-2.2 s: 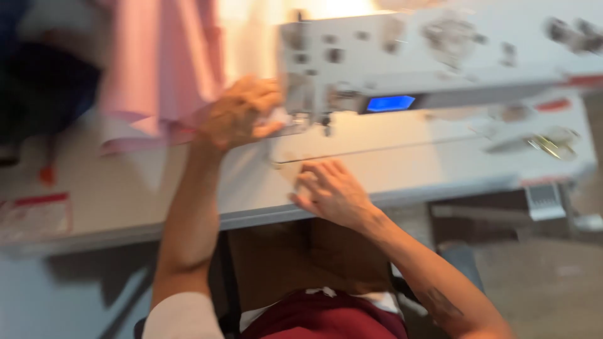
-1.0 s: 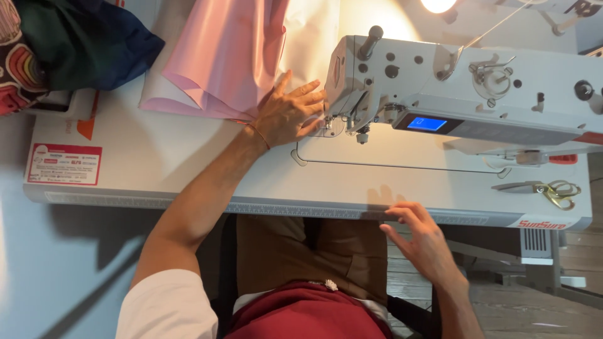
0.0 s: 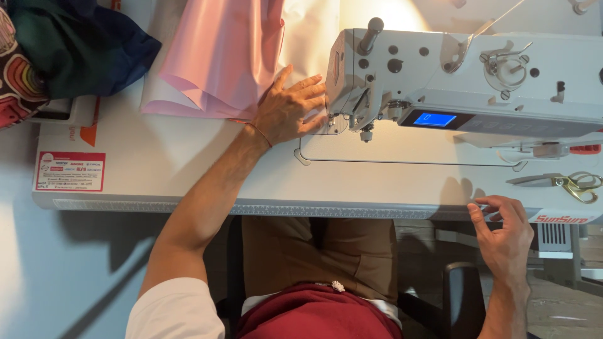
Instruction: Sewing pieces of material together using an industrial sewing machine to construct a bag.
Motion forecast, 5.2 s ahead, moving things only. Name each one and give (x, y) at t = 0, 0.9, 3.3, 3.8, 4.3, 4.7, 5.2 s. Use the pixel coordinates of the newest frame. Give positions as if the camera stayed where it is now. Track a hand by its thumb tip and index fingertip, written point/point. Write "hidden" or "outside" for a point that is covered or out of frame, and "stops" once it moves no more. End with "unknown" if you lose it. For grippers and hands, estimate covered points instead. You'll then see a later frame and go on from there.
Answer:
pink and white fabric bag: (247, 57) (248, 60) (248, 42) (254, 42) (233, 64) (213, 73) (214, 80)
gold-handled scissors: (561, 182) (561, 182) (561, 182) (561, 182) (571, 175) (542, 168) (411, 215)
left hand: (327, 119)/(329, 102) (327, 118)/(328, 104) (330, 115)/(332, 99) (326, 113)/(330, 100) (315, 131)/(319, 107) (281, 143)/(270, 141) (264, 157)/(263, 140)
right hand: (470, 206)/(480, 200) (482, 189)/(513, 174) unknown

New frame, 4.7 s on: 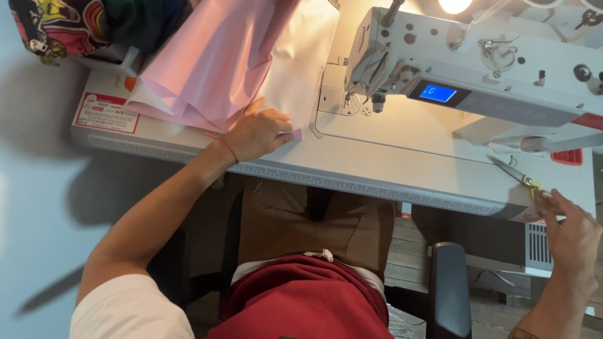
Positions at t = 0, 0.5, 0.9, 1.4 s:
pink and white fabric bag: (240, 68) (242, 73) (238, 79) (226, 79)
gold-handled scissors: (529, 184) (413, 201) (299, 168) (403, 154)
left hand: (293, 140)/(283, 137) (277, 149)/(278, 134) (282, 158)/(286, 146) (175, 146)/(182, 123)
right hand: (552, 211)/(554, 199) (430, 225)/(414, 210) (326, 177)/(316, 193) (447, 177)/(456, 154)

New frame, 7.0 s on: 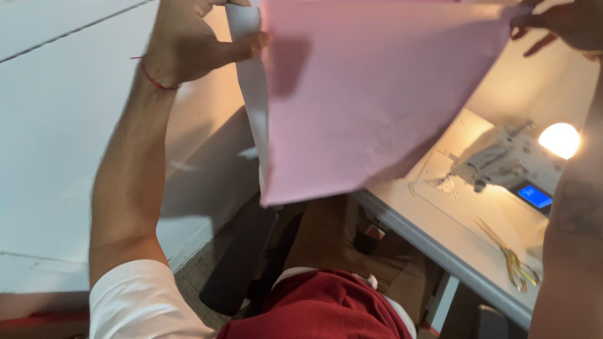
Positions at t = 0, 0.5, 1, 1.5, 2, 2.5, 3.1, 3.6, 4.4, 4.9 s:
pink and white fabric bag: (363, 94) (273, 84) (331, 88) (325, 116) (313, 109) (313, 112) (318, 126) (302, 134) (297, 141) (303, 148)
gold-handled scissors: (509, 254) (509, 254) (509, 254) (509, 254) (509, 254) (509, 254) (509, 254) (509, 254) (406, 254) (462, 232)
left hand: (265, 43)/(253, 20) (291, 82)/(275, 72) (368, 180)/(363, 180) (365, 208)/(373, 197) (412, 221)/(410, 215) (363, 153)/(383, 119) (354, 147)/(392, 113) (353, 162)/(386, 125) (368, 211)/(381, 145) (379, 205)/(370, 158)

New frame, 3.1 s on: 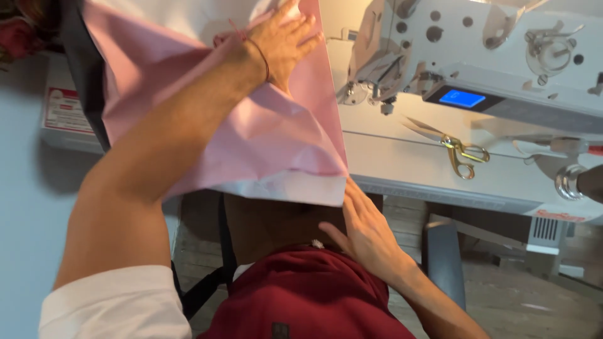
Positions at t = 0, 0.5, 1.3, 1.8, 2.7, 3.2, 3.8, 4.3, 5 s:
pink and white fabric bag: (217, 104) (213, 115) (203, 133) (210, 139) (186, 190) (236, 289) (387, 203) (349, 196) (333, 200)
gold-handled scissors: (451, 143) (451, 143) (365, 213) (430, 161) (313, 144) stops
left hand: (289, 96)/(318, 28) (292, 116)/(313, 51) (319, 172)/(308, 87) (322, 167)/(298, 111) (294, 338)/(297, 311) (208, 204)/(202, 107) (332, 191)/(337, 167) (309, 169)/(317, 162) (294, 192)/(309, 174)
right hand: (323, 225)/(332, 182) (440, 175)/(437, 155) (368, 236)/(359, 232) (427, 189)/(442, 172) (274, 159)/(273, 122) (362, 204)/(316, 167) (467, 158)/(480, 138) (427, 184)/(437, 169) (444, 224)/(444, 209)

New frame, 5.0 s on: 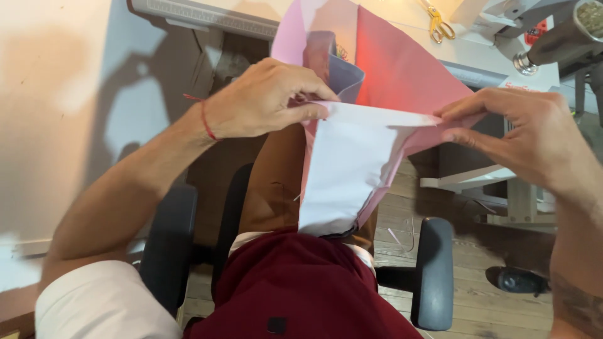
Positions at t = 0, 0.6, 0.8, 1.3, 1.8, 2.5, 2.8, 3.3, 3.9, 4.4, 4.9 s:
left hand: (328, 114)/(335, 100) (324, 119)/(323, 106) (326, 130)/(327, 122) (325, 132)/(318, 123) (328, 145)/(333, 130) (322, 126)/(316, 122) (335, 157)/(331, 138) (344, 144)/(332, 137) (372, 173)/(360, 167) (350, 171)/(347, 165) (319, 141)/(317, 137)
right hand: (451, 132)/(452, 120) (446, 114)/(448, 105) (429, 137)/(415, 112) (430, 150)/(431, 141) (437, 153)/(434, 143) (429, 163)/(428, 154) (431, 174)/(431, 162) (440, 170)/(441, 160) (390, 174)/(384, 164) (397, 182)/(399, 173) (423, 169)/(421, 159)

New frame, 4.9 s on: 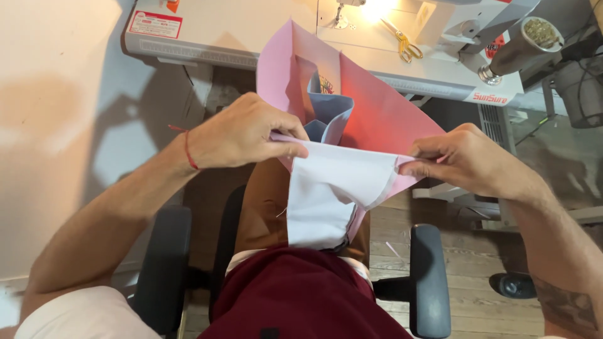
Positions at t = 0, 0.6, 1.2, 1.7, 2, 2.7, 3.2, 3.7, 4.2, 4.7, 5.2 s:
pink and white fabric bag: (339, 141) (337, 127) (183, 49) (155, 42) (152, 65) (160, 65) (157, 62) (159, 60) (160, 60) (162, 57) (156, 50)
left hand: (303, 153)/(302, 149) (293, 119)/(295, 124) (264, 14)/(263, 11) (280, 29)/(278, 21) (276, 35)/(273, 25) (291, 42)/(285, 24) (291, 42)/(286, 23) (289, 41)/(284, 24) (288, 41)/(283, 24) (287, 41)/(282, 25) (287, 24)/(283, 15)
right hand: (408, 173)/(405, 164) (416, 145)/(412, 140) (281, 63)/(271, 72) (276, 92)/(285, 82) (273, 106)/(284, 99) (309, 60)/(324, 56) (308, 57)/(306, 46) (308, 59)/(307, 40) (301, 55)/(311, 36) (280, 109)/(292, 86) (287, 113)/(292, 85)

